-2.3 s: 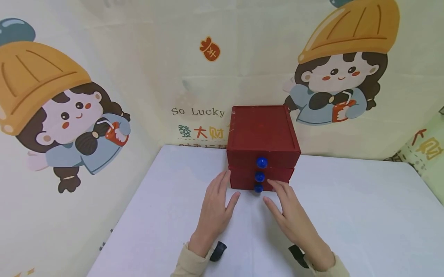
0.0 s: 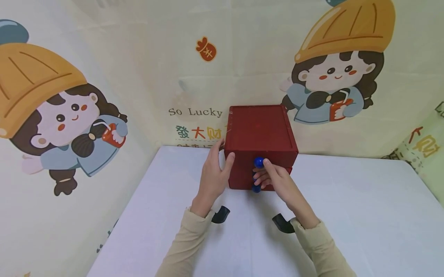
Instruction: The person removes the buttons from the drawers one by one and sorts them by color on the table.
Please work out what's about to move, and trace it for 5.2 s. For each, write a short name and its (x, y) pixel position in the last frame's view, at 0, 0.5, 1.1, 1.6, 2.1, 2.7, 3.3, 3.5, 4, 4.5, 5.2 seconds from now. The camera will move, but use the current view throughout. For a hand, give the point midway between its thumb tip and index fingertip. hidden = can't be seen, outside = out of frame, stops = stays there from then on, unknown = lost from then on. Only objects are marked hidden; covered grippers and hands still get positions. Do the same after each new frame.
right hand: (259, 169) (259, 168) (255, 167) (254, 166) (252, 165) (252, 166) (252, 168) (251, 169) (251, 171) (252, 173) (252, 176)

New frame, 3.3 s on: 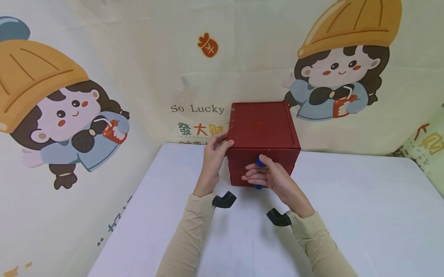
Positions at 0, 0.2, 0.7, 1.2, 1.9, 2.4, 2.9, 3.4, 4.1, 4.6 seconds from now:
red drawer with blue knob: (264, 158) (263, 158) (263, 160) (263, 162) (264, 162) (264, 163) (264, 163) (265, 164) stops
right hand: (253, 165) (253, 165) (253, 168) (253, 170) (254, 173) (253, 175) (254, 178) (254, 180) (254, 184) unknown

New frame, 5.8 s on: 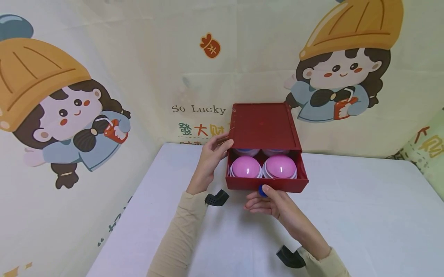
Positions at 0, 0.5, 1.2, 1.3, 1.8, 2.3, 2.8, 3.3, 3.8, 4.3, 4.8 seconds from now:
red drawer with blue knob: (266, 172) (267, 173) (266, 175) (266, 176) (267, 178) (267, 178) (267, 179) (267, 180) stops

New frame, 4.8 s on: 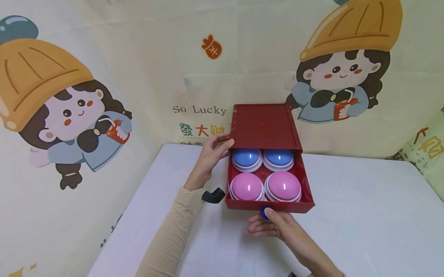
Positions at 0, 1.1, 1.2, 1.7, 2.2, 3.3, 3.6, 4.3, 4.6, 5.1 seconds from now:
right hand: (258, 217) (257, 221) (257, 221) (257, 222) (256, 225) (258, 228) stops

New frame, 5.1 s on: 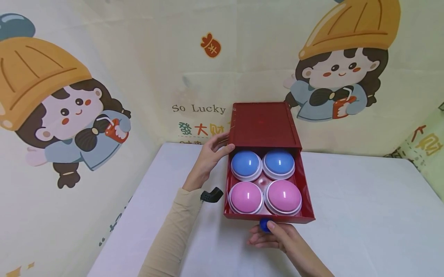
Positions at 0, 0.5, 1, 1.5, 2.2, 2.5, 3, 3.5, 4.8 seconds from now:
right hand: (260, 227) (269, 226) (275, 229) (286, 228) (294, 228) (300, 227) (306, 214) (307, 203) (290, 192)

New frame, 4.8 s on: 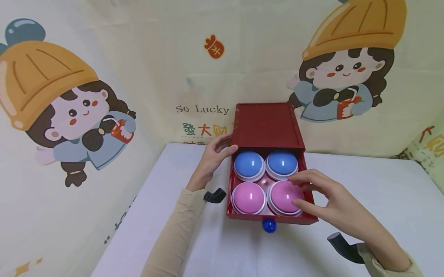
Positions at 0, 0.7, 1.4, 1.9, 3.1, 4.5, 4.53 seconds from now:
pink dome button with white base: (286, 198) (286, 198) (286, 198) (287, 197) (287, 198) (291, 188) (290, 187)
right hand: (292, 193) (286, 198) (282, 202) (282, 205) (282, 205) (286, 197) (287, 196)

